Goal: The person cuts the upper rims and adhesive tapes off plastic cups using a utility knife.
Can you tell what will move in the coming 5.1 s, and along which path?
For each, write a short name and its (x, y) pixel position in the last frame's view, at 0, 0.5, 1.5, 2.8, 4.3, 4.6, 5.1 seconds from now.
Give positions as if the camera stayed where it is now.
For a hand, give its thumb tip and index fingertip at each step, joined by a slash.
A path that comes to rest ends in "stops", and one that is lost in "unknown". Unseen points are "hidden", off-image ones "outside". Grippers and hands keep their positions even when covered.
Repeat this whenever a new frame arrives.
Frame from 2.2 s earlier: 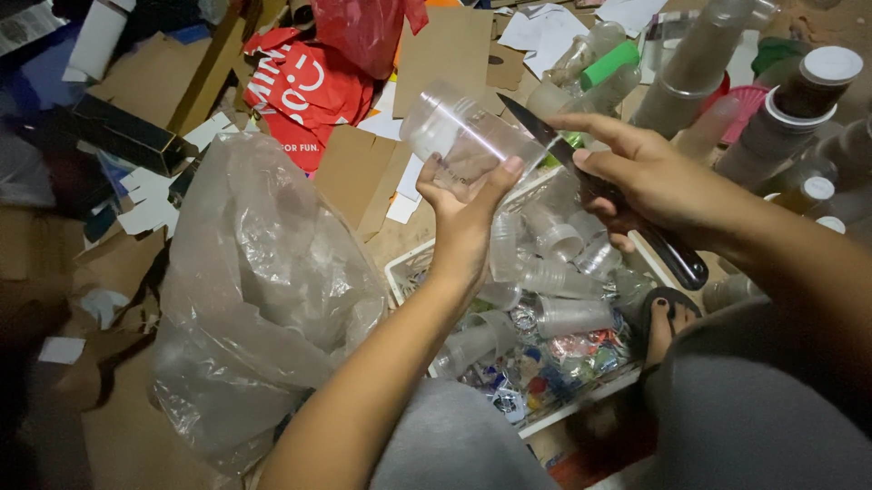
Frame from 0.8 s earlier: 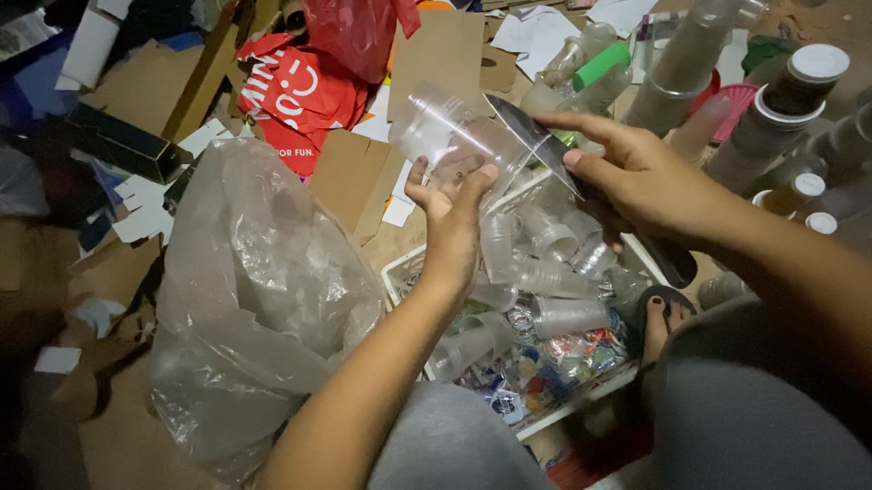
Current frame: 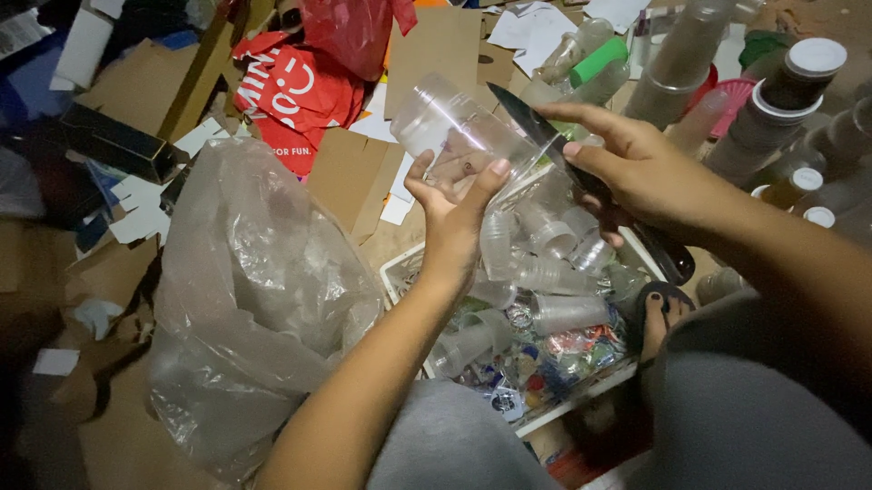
clear plastic cup: (463, 137) (451, 138) (461, 141) (472, 142) (471, 155) (475, 156) (479, 156)
left hand: (498, 173)/(432, 151) (486, 170)/(417, 152) (490, 175)/(423, 158) (509, 176)/(431, 160) (478, 166)/(431, 164) (464, 172)/(462, 163) (488, 174)/(478, 168)

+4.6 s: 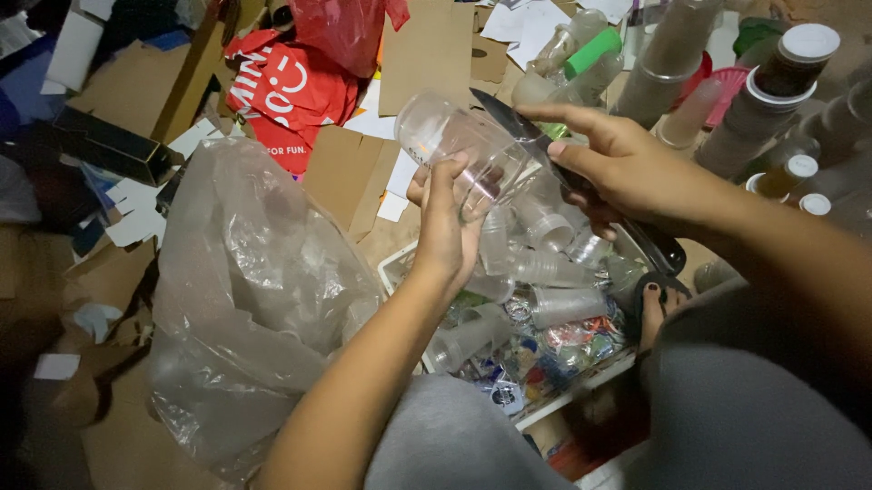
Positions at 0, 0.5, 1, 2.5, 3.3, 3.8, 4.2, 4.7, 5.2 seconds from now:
clear plastic cup: (466, 151) (471, 151) (495, 163) (489, 157) (483, 153) (489, 157) (509, 166) (508, 160) (459, 131)
black-handled knife: (575, 178) (576, 173) (586, 150) (602, 145) (592, 145) (594, 143) (598, 131) (613, 129) (605, 180)
left hand: (455, 167)/(454, 158) (479, 169)/(470, 162) (448, 152)/(498, 148) (432, 150)/(488, 145) (425, 147)/(489, 144) (431, 151)/(494, 141) (457, 164)/(517, 149) (463, 158)/(506, 139) (420, 154)/(460, 128)
right hand: (556, 147)/(518, 109) (557, 138)/(522, 99) (565, 129)/(549, 93) (573, 151)/(566, 94) (562, 160)/(559, 93) (560, 161)/(559, 87) (561, 175)/(565, 69) (589, 138)/(589, 60) (586, 173)/(555, 128)

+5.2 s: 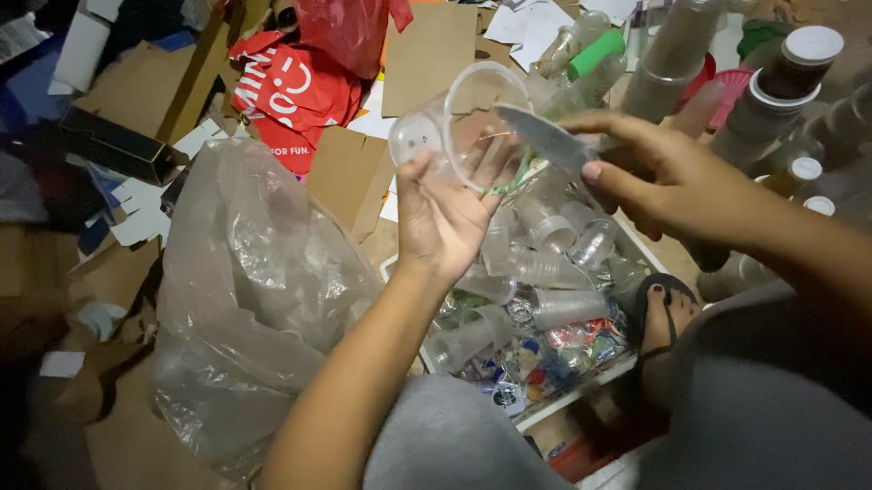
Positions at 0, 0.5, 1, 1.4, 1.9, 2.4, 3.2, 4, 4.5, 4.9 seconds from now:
clear plastic cup: (463, 132) (459, 133) (452, 134) (446, 136) (464, 136) (422, 122) (471, 135) (458, 133) (477, 140) (481, 139)
black-handled knife: (609, 181) (588, 204) (587, 206) (587, 210) (576, 211) (571, 195) (583, 169) (623, 139) stops
left hand: (424, 155)/(465, 129) (414, 145)/(457, 122) (414, 155)/(417, 135) (412, 160)/(406, 136) (437, 161)/(420, 137) (386, 149)/(408, 123) (439, 160)/(431, 137) (418, 156)/(426, 134) (439, 160)/(442, 137) (444, 160)/(442, 137)
right hand: (590, 174)/(559, 129) (576, 204)/(535, 152) (573, 207)/(529, 161) (576, 210)/(526, 168) (562, 204)/(518, 162) (561, 197)/(517, 146) (542, 218)/(576, 64) (570, 188)/(612, 37) (571, 183)/(599, 45) (571, 171)/(606, 43)

